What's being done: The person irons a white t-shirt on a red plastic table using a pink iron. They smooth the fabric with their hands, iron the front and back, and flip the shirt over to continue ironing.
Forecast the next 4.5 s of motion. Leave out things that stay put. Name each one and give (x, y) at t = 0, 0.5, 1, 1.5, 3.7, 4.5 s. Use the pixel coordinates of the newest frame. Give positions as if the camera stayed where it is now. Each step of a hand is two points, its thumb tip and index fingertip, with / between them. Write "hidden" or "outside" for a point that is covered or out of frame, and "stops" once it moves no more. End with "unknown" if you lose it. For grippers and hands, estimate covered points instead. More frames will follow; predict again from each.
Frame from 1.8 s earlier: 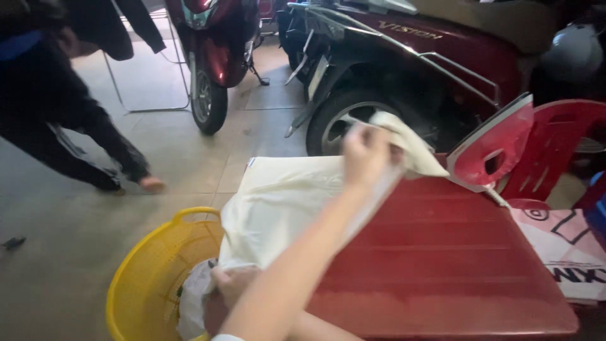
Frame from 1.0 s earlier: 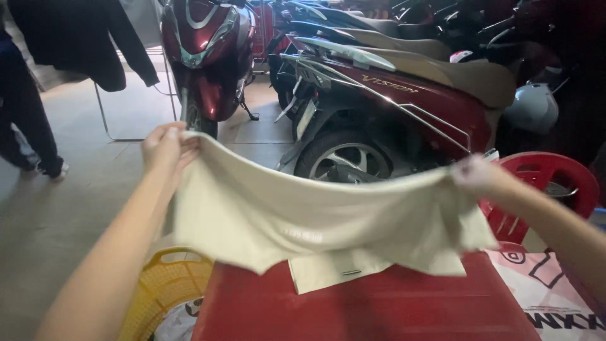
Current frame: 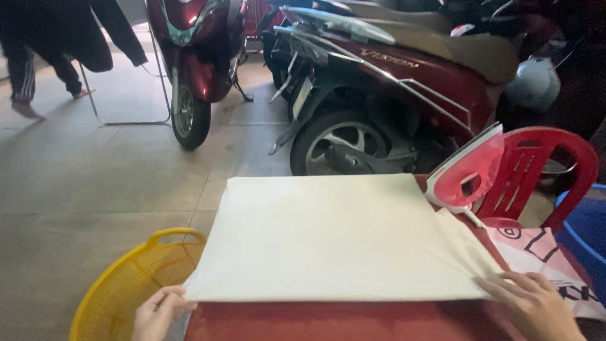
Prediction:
cream white t-shirt: (336, 237) (336, 256) (328, 234) (323, 224) outside outside
left hand: (181, 301)/(184, 293) (190, 328)/(187, 339) (249, 204)/(250, 196) (251, 173)/(246, 177) outside outside
right hand: (493, 306)/(479, 282) (519, 339)/(498, 322) (387, 212)/(388, 199) (385, 166)/(402, 164) outside outside

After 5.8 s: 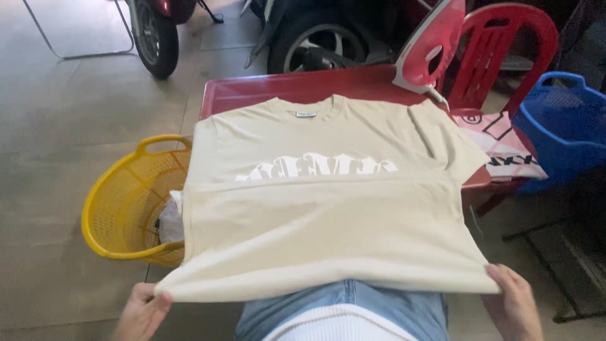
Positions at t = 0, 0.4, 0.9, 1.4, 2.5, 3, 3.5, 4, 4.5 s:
cream white t-shirt: (327, 199) (326, 202) (324, 196) (317, 144) (322, 131) stops
left hand: (170, 291)/(186, 288) (141, 295)/(153, 300) (146, 281)/(151, 257) (168, 111)/(171, 114) (310, 123)/(313, 118) (252, 111)/(241, 96) (320, 136)/(310, 120) (271, 157)/(251, 140) (302, 140)/(296, 122)
right hand: (486, 268)/(495, 280) (533, 261)/(525, 273) (537, 237)/(522, 240) (465, 95)/(457, 96) (320, 125)/(321, 116) (381, 104)/(392, 93) (314, 149)/(316, 125) (333, 168)/(348, 141) (330, 138)/(340, 120)

